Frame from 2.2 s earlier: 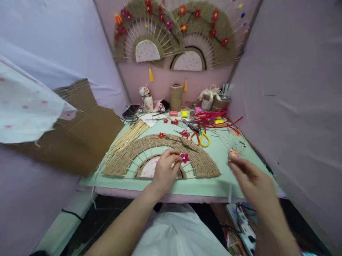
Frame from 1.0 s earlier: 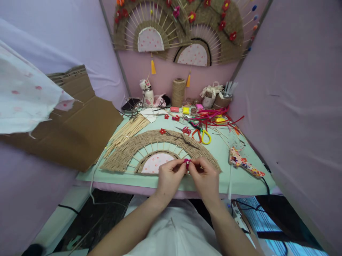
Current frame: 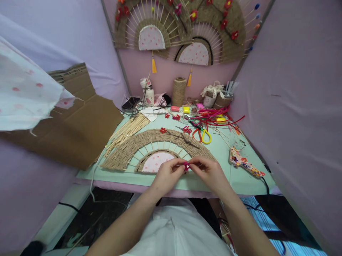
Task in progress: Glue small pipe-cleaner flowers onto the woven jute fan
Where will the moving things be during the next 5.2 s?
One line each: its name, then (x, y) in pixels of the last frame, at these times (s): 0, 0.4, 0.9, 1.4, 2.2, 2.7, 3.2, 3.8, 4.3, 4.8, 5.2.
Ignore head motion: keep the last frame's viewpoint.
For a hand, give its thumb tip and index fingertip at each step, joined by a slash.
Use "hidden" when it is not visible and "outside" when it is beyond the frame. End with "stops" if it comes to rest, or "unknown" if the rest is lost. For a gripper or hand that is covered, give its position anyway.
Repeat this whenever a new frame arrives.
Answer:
magenta pipe-cleaner flower: (186, 166) (186, 168) (184, 167) (185, 162) (184, 166) (187, 165) (186, 167) (187, 165) (186, 167) (188, 167) (190, 173)
left hand: (185, 167)/(190, 165) (185, 168)/(189, 167) (183, 167)/(187, 169) (186, 165)/(185, 159) (182, 165)/(186, 162) (187, 164)/(187, 162) (188, 164)/(187, 163) (187, 164)/(187, 159) (189, 166)/(189, 164) (190, 166)/(188, 163) (192, 170)/(189, 169)

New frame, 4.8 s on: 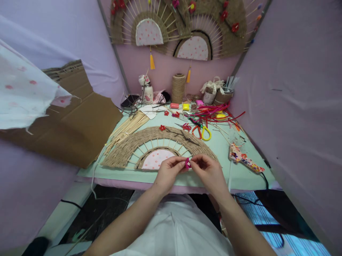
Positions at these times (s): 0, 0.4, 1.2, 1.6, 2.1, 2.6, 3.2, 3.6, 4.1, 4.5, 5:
magenta pipe-cleaner flower: (188, 164) (190, 170) (190, 164) (184, 162) (176, 156) (175, 155) (177, 161) (178, 163) (178, 163) (176, 162) (177, 131)
floral-patterned hot glue gun: (242, 158) (242, 158) (242, 158) (242, 158) (241, 157) (257, 157) (207, 173) (204, 173) (205, 173) (205, 175) (245, 159)
left hand: (189, 162)/(188, 160) (191, 166)/(188, 166) (191, 164)/(190, 158) (186, 159)/(185, 158) (178, 155)/(174, 155) (177, 156)/(174, 154) (181, 160)/(179, 160) (181, 160)/(179, 160) (181, 160)/(179, 160) (180, 160)/(178, 160) (177, 130)/(177, 130)
right hand: (190, 161)/(190, 162) (192, 164)/(188, 167) (195, 161)/(193, 164) (226, 155)/(223, 149) (244, 161)/(242, 151) (241, 164)/(240, 161) (200, 180)/(195, 182) (199, 180)/(193, 179) (200, 181)/(195, 183) (199, 182)/(198, 194) (231, 164)/(226, 164)

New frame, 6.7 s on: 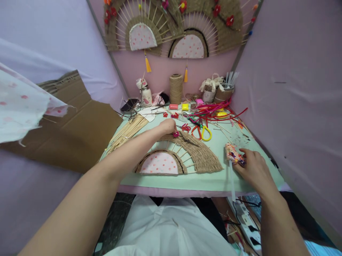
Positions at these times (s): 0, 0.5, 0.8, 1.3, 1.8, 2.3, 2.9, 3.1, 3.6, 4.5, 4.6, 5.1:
left hand: (175, 133)/(176, 132) (171, 131)/(171, 130) (170, 134)/(169, 135) (170, 136)/(169, 137) (171, 136)/(170, 137) (171, 138)/(169, 137) (172, 139)/(168, 139) (171, 139)/(168, 139) (172, 140)/(168, 140) (173, 139)/(168, 140) (173, 140)/(168, 140) (159, 131)/(158, 131)
right hand: (235, 160)/(239, 150) (235, 160)/(239, 149) (235, 160)/(238, 150) (235, 160)/(239, 150) (234, 160)/(239, 150) (235, 160)/(239, 150) (243, 165)/(245, 151) (232, 156)/(230, 142) (226, 157)/(227, 144) (244, 166)/(246, 154) (244, 167)/(246, 154) (246, 169)/(248, 158)

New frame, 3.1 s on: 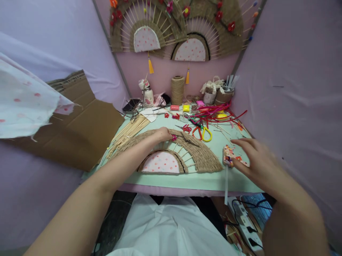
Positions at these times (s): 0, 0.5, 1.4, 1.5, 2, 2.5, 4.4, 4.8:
red pipe-cleaner flower: (167, 115) (167, 115) (167, 115) (167, 115) (167, 115) (167, 115) (168, 113) (174, 126)
left hand: (173, 139)/(170, 139) (174, 140)/(170, 140) (175, 139)/(170, 140) (174, 139)/(170, 140) (162, 131)/(160, 131) (155, 126)/(153, 126) (171, 109)/(169, 112) (171, 127)/(169, 127)
right hand: (233, 155)/(231, 142) (227, 157)/(228, 145) (244, 166)/(246, 154) (244, 167)/(245, 155) (246, 168)/(247, 158) (245, 170)/(246, 161) (246, 167)/(247, 160) (218, 159)/(216, 158)

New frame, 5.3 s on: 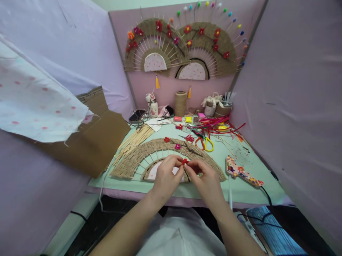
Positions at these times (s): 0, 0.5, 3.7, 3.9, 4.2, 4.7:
floral-patterned hot glue gun: (240, 171) (240, 171) (265, 161) (262, 163) (241, 167) (218, 174)
red pipe-cleaner flower: (184, 161) (185, 164) (167, 151) (176, 153) (182, 156) (186, 159)
left hand: (181, 165)/(183, 169) (183, 166)/(181, 168) (165, 151)/(163, 152) (174, 153)/(172, 155) (182, 156)/(179, 158) (186, 159)/(182, 161)
right hand: (186, 166)/(187, 168) (191, 166)/(191, 167) (255, 170)/(257, 169) (250, 170)/(247, 174) (229, 176)/(235, 188) (209, 183)/(216, 194)

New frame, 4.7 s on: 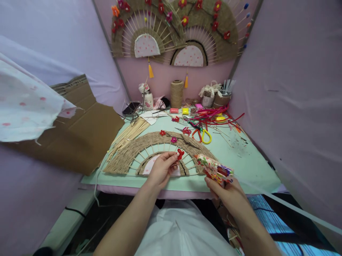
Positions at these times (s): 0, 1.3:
floral-patterned hot glue gun: (215, 169) (206, 170)
left hand: (181, 154)/(177, 156) (183, 161)/(183, 161)
right hand: (205, 178)/(212, 189) (199, 179)/(207, 195)

